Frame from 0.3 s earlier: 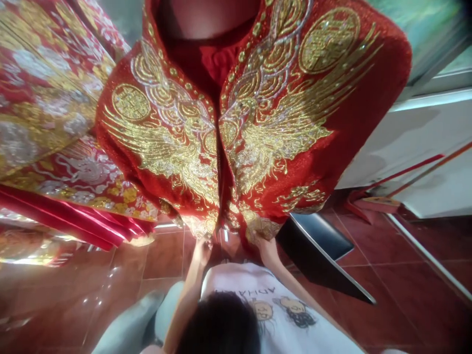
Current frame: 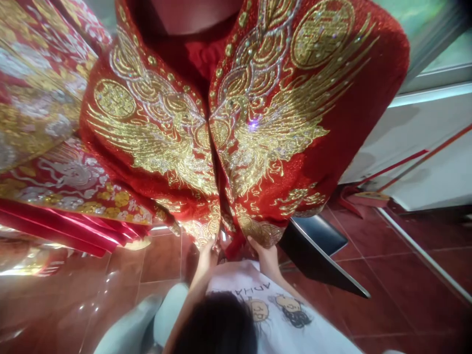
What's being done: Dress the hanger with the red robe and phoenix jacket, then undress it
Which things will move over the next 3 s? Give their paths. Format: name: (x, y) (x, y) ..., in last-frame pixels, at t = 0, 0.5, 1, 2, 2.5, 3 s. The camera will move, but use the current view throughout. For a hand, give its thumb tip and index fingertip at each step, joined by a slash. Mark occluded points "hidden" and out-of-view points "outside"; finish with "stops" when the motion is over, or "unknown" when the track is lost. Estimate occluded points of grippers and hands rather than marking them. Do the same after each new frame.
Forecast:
left hand: (215, 236)/(214, 243) (236, 238)/(234, 241) (233, 232)/(234, 237) unknown
right hand: (249, 237)/(255, 243) (237, 238)/(240, 236) (238, 240)/(237, 242) (234, 238)/(236, 228) (234, 235)/(235, 232) (234, 238)/(236, 240)

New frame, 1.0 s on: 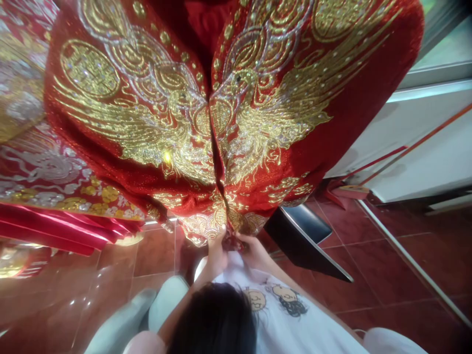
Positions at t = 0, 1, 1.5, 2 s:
right hand: (234, 234)/(233, 236) (230, 233)/(231, 223) (229, 230)/(230, 227) (230, 233)/(231, 234)

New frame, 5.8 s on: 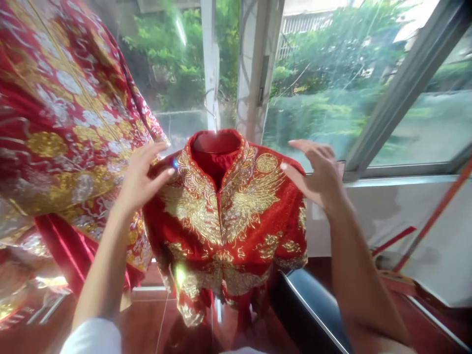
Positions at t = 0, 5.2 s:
red pleated robe with gold trim: (236, 313) (228, 227)
left hand: (172, 171)/(171, 155) (222, 204)/(221, 192)
right hand: (281, 164)/(281, 154) (237, 186)/(225, 181)

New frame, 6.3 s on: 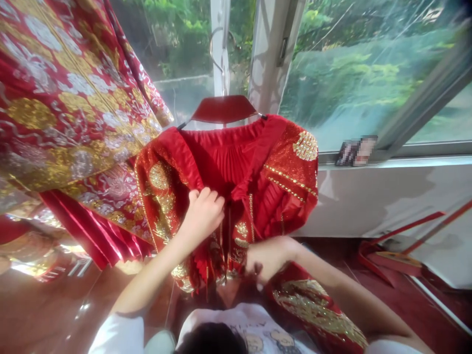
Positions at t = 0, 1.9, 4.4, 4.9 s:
red pleated robe with gold trim: (227, 202) (232, 210) (242, 228) (252, 230)
left hand: (221, 209)/(218, 209) (153, 155)/(152, 153) (173, 153)/(170, 163) (273, 100)/(261, 107)

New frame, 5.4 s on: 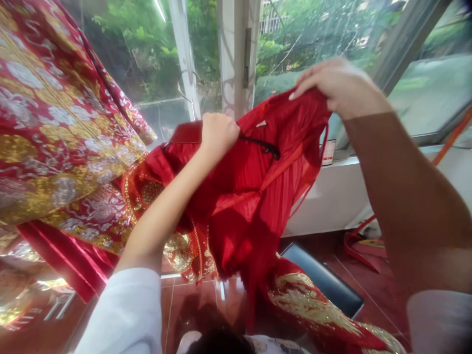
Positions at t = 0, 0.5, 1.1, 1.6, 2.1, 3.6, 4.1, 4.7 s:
red pleated robe with gold trim: (240, 206) (213, 216) (231, 214) (222, 217) (214, 219) hidden (212, 207) (212, 211)
left hand: (234, 124)/(230, 129) (197, 123)/(198, 111) (167, 156)/(164, 164) (161, 161)/(162, 168) (154, 142)/(149, 156) unknown
right hand: (289, 90)/(294, 82) (235, 182)/(232, 173) (290, 124)/(293, 123) (247, 144)/(241, 133) (234, 139)/(245, 153) (260, 150)/(260, 151) (225, 185)/(228, 198) (225, 221)/(225, 201)

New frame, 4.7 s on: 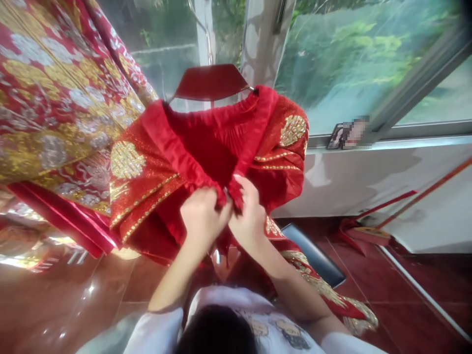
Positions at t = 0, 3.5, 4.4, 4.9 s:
left hand: (216, 191)/(209, 207) (200, 218)/(209, 221) (219, 232)/(224, 238) (212, 217)/(213, 217)

